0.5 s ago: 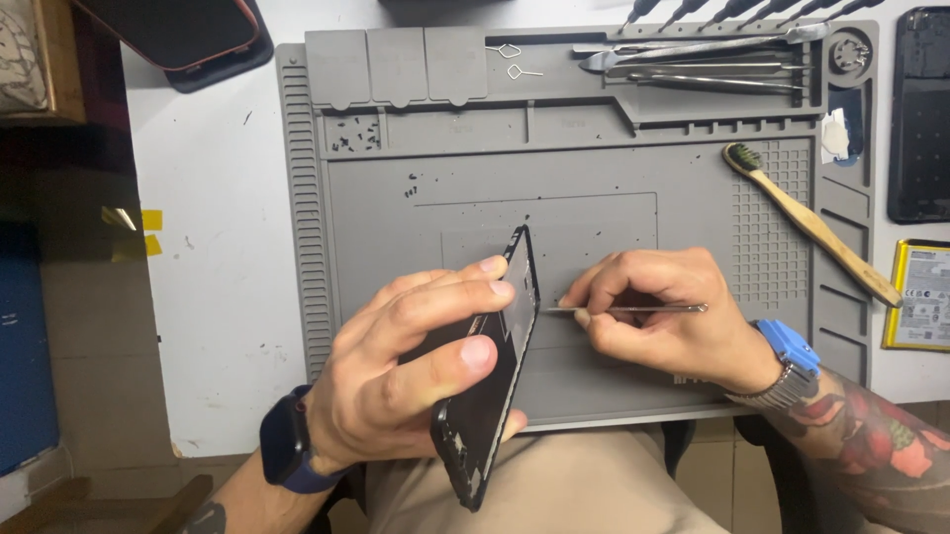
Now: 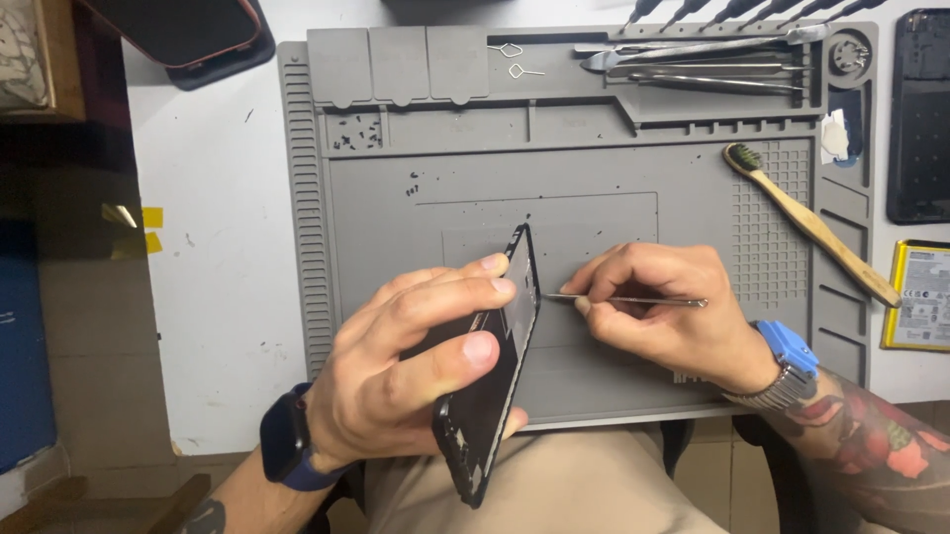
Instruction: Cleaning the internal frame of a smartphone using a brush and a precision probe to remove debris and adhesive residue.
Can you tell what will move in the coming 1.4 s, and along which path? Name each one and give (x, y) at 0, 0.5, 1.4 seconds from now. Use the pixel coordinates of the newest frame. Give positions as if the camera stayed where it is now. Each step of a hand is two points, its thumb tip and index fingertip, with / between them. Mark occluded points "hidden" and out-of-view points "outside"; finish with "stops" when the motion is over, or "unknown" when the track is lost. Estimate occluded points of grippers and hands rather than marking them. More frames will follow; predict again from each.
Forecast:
black smartphone frame: (490, 368) (490, 367) (450, 322)
thin metal precision probe: (625, 300) (624, 302) (707, 252)
left hand: (523, 424)/(485, 346) (522, 420)/(482, 344) (454, 399)/(378, 253)
right hand: (585, 304)/(603, 314) (581, 306)/(601, 318) (660, 269)/(649, 244)

